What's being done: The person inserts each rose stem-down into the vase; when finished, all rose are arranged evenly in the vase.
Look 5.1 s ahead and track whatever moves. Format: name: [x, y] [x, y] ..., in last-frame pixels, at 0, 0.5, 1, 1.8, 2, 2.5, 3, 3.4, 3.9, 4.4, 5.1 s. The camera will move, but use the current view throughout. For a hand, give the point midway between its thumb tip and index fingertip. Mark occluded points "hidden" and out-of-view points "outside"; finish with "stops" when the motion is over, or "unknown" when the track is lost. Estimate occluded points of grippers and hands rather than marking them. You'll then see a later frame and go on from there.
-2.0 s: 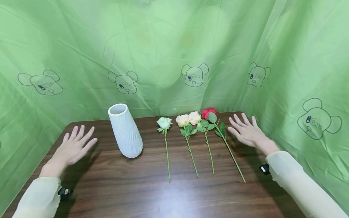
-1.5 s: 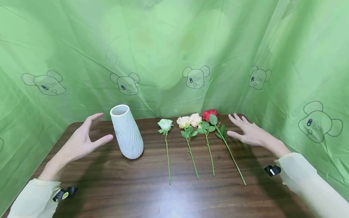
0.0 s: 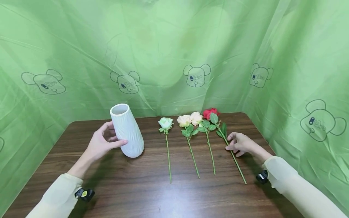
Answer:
red rose: [224, 137] [225, 138] [225, 137] [227, 138] [229, 138] [232, 138] [229, 133] [226, 126] [223, 123] [219, 120] [227, 110]
right hand: [227, 146] [226, 144] [226, 143] [229, 143] [230, 143] [233, 140] [231, 136] [225, 127] [222, 122] [220, 117] [219, 115]

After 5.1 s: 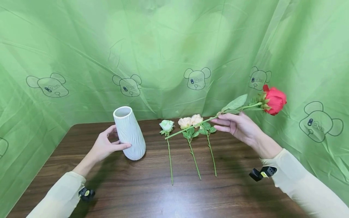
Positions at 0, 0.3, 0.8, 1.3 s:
red rose: [228, 111] [224, 111] [212, 99] [201, 87]
right hand: [220, 116] [216, 115] [205, 103] [193, 90]

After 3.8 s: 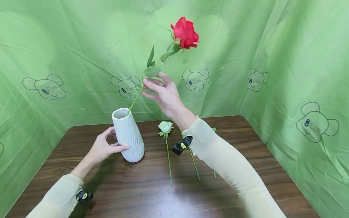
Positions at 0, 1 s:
red rose: [157, 65] [131, 63]
right hand: [146, 77] [124, 81]

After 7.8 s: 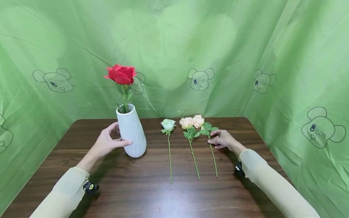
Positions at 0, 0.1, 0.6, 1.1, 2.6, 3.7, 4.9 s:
pale peach rose: [210, 140] [210, 140] [210, 140] [211, 140] [205, 136] [203, 130] [203, 117]
right hand: [209, 139] [209, 139] [208, 140] [209, 140] [204, 135] [203, 126] [202, 116]

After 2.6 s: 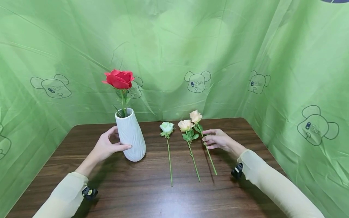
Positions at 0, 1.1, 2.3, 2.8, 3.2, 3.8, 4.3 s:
pale peach rose: [203, 137] [202, 131] [201, 118] [202, 111] [200, 104] [188, 93] [182, 81]
right hand: [203, 136] [202, 127] [200, 117] [201, 111] [199, 105] [184, 96] [173, 85]

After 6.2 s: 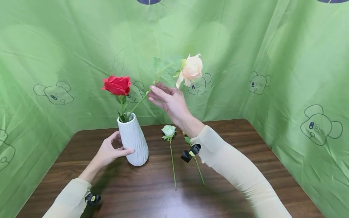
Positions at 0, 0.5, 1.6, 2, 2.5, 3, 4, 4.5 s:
pale peach rose: [157, 79] [152, 79] [140, 89] [136, 92] [134, 98] [130, 106] stops
right hand: [151, 86] [148, 85] [136, 94] [133, 99] [131, 106] [133, 113] [178, 118] [188, 131]

